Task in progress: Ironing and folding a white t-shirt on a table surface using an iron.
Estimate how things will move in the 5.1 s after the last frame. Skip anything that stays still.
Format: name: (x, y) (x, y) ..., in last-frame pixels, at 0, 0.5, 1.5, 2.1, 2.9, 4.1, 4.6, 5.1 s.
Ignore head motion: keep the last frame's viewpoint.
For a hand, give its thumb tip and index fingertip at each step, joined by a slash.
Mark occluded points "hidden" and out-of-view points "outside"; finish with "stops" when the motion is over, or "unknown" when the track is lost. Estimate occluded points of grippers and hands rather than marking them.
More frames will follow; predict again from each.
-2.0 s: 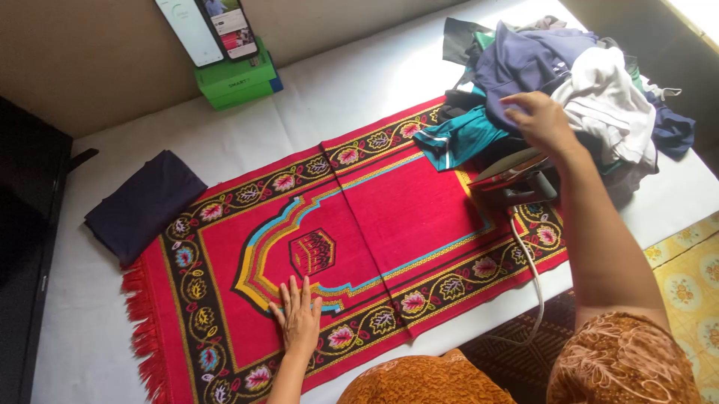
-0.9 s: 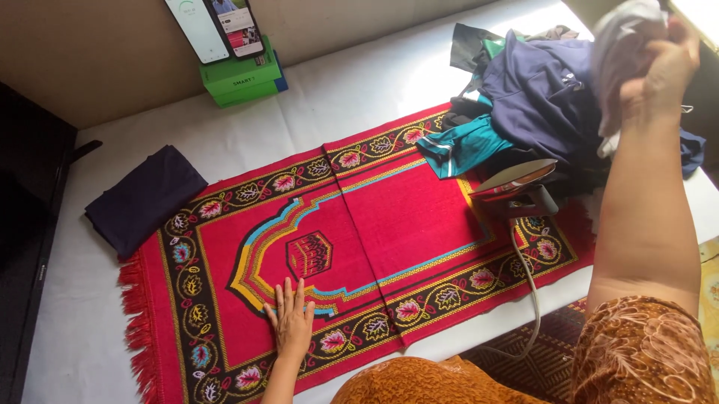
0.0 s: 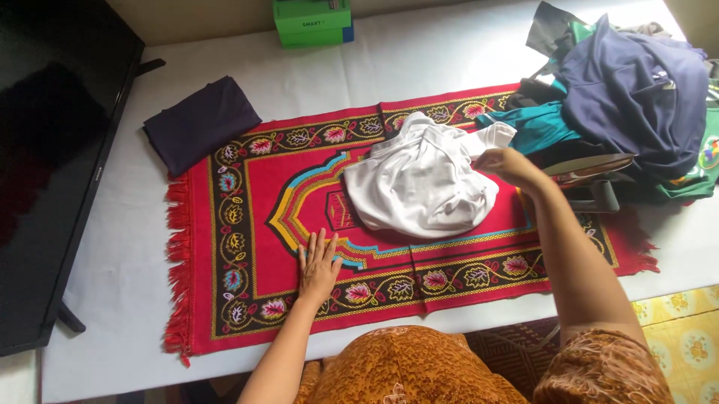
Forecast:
white t-shirt: (425, 180) (418, 183) (426, 181) (428, 189) (420, 209) (314, 135) (347, 196) (350, 204)
left hand: (341, 259)/(335, 233) (341, 262)/(335, 235) (341, 242)/(342, 227) (380, 252)/(392, 245) (340, 269)/(329, 259) (214, 189)/(181, 163) (261, 268)/(262, 263) (282, 282)/(269, 258)
right hand: (481, 169)/(474, 168) (392, 171)/(386, 147) (428, 230)/(434, 221) (425, 264)/(407, 256) (545, 178)/(533, 166) (637, 104)/(634, 65) (487, 221)/(483, 218) (486, 227)/(486, 218)

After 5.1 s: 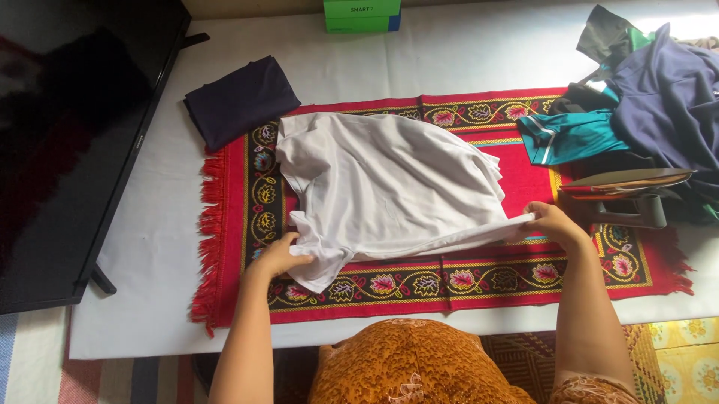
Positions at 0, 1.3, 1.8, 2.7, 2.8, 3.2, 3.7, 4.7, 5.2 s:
white t-shirt: (388, 191) (404, 49) (381, 151) outside (389, 45) (366, 130) (363, 140) (398, 171) (396, 172)
left hand: (311, 260)/(299, 235) outside (273, 226)/(271, 227) (167, 18)/(176, 16) (194, 79)/(204, 83) (255, 213)/(254, 215) (280, 219)/(277, 227) (285, 272)/(281, 278) (279, 199)/(281, 201)
right hand: (521, 230)/(522, 221) (687, 32)/(696, 28) (535, 208)/(530, 200) outside (638, 52)/(637, 53) (554, 192)/(553, 184) (474, 188)/(492, 181) (520, 233)/(524, 231) (513, 219)/(520, 217)

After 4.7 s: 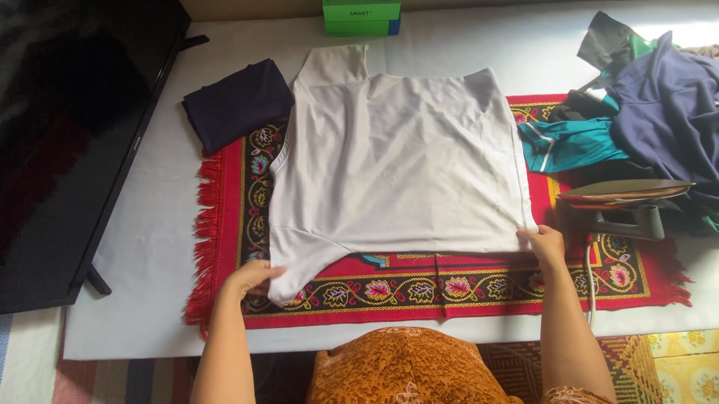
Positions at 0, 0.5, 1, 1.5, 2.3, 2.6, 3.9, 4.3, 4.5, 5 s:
left hand: (285, 268)/(281, 274) (279, 195)/(281, 197) (268, 220)/(261, 221) (267, 156)/(266, 154) (295, 126)/(285, 118) (261, 112)/(253, 114) (332, 165)/(323, 141) (330, 180)/(321, 155) (329, 197)/(323, 172) (327, 250)/(321, 217)
right hand: (519, 232)/(523, 230) (513, 218)/(520, 216) (523, 233)/(537, 232) (511, 136)/(514, 130) (489, 78)/(492, 74) (508, 68)/(512, 62) (508, 112)/(521, 113) (508, 152)/(516, 162) (520, 163)/(526, 164) (509, 227)/(528, 229)

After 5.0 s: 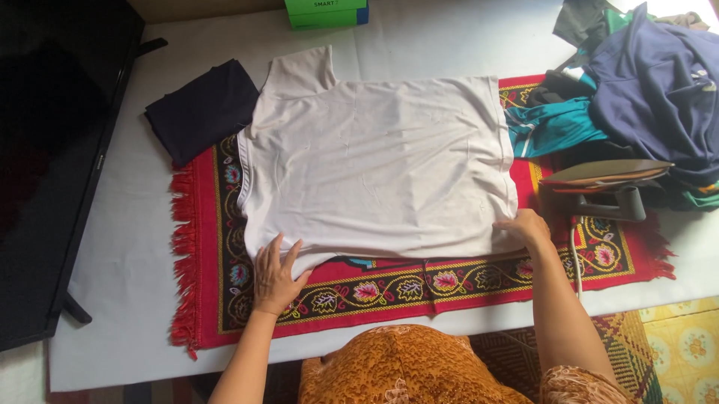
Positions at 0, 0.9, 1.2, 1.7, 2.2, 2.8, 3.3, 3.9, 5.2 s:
clothes iron: (606, 186) (606, 186) (606, 186) (604, 186) (580, 175) (384, 223) (397, 216) (471, 206) (437, 193)
left hand: (309, 272)/(300, 240) (302, 291)/(303, 287) (323, 265)/(314, 266) (360, 242)/(353, 213) (338, 239)/(328, 213) (333, 245)/(307, 209) (332, 243)/(307, 206) (332, 241)/(306, 205) (309, 231)/(296, 209)
right hand: (494, 226)/(514, 226) (516, 237)/(529, 234) (563, 226)/(577, 230) (595, 202)/(613, 193) (594, 178)/(607, 166) (378, 215)/(394, 206) (391, 203)/(410, 202) (472, 185)/(496, 190) (432, 182)/(455, 176)

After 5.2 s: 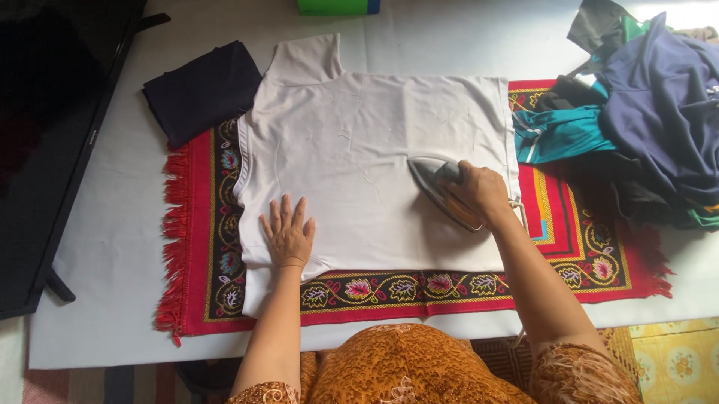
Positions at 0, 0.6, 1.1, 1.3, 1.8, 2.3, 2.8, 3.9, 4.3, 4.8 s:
clothes iron: (447, 192) (453, 191) (498, 196) (472, 210) (440, 221) (412, 217) (389, 217) (368, 209) (363, 207) (359, 209)
right hand: (442, 180)/(466, 177) (449, 179)/(468, 177) (499, 173)/(519, 178) (480, 200)/(495, 194) (434, 213)/(455, 207) (403, 207)/(423, 204) (379, 206)/(399, 203) (355, 200)/(374, 195) (350, 197)/(370, 191) (346, 198)/(365, 193)

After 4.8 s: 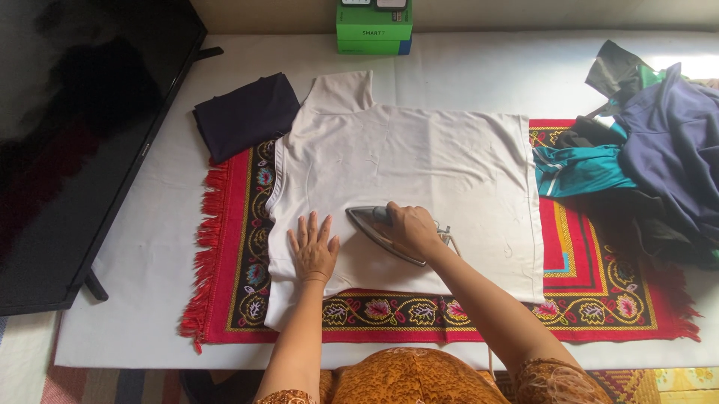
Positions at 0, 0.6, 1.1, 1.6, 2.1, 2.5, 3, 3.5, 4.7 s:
white t-shirt: (403, 203) (403, 203) (403, 203) (403, 203) (413, 206) (412, 209) (415, 209) stops
clothes iron: (389, 232) (386, 229) (381, 224) (382, 228) (374, 237) (363, 242) (348, 243) (348, 249) (425, 247)
left hand: (337, 237)/(328, 215) (336, 237)/(328, 214) (337, 240)/(329, 215) (344, 244)/(337, 217) (285, 221)/(270, 216) (294, 210)/(289, 221) (286, 215)/(278, 208) (281, 217)/(275, 212) (363, 247)/(346, 218)
right hand: (376, 221)/(395, 217) (371, 223)/(388, 217) (367, 216)/(387, 211) (370, 217)/(390, 212) (365, 235)/(380, 222) (351, 240)/(367, 228) (335, 234)/(355, 224) (334, 241)/(353, 233) (419, 242)/(441, 234)

